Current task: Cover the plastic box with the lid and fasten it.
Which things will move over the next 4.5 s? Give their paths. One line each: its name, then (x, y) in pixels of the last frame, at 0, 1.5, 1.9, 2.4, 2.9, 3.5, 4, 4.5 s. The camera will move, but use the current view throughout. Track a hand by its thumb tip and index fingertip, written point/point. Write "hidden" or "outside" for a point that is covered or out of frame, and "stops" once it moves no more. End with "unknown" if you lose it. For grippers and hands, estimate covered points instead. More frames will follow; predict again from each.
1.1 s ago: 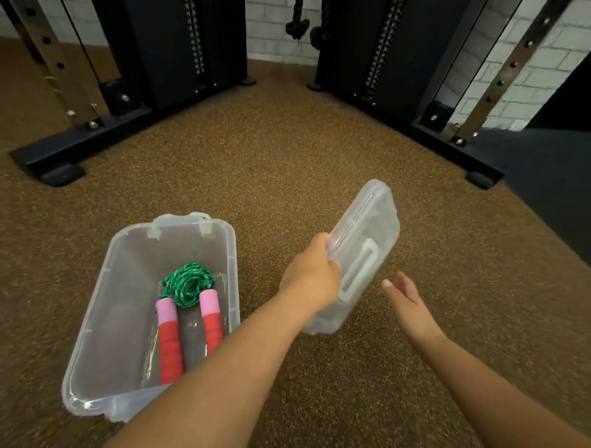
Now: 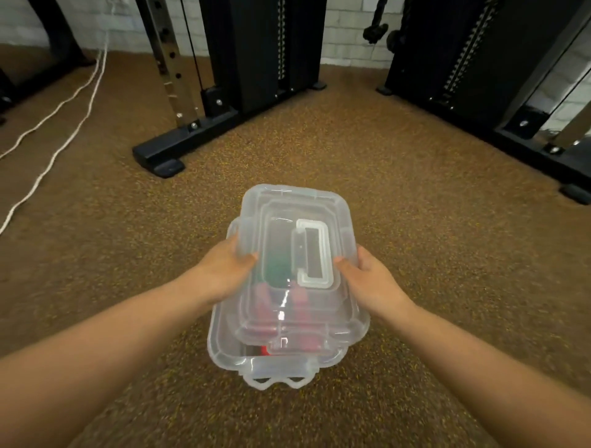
clear plastic lid with white handle: (297, 265) (280, 284) (276, 286) (278, 287) (276, 286) (276, 282) (283, 288) (283, 290)
left hand: (259, 255)/(270, 237) (232, 289)/(234, 289) (284, 331)/(285, 264) (278, 402)/(302, 294) (271, 387)/(300, 288) (289, 367)/(295, 268) (275, 206)/(266, 204) (284, 205)/(267, 194)
right hand: (333, 253)/(333, 247) (325, 279)/(317, 276) (318, 301)/(328, 283) (315, 358)/(332, 335) (294, 399)/(297, 309) (295, 352)/(292, 296) (297, 200)/(300, 205) (283, 202)/(289, 212)

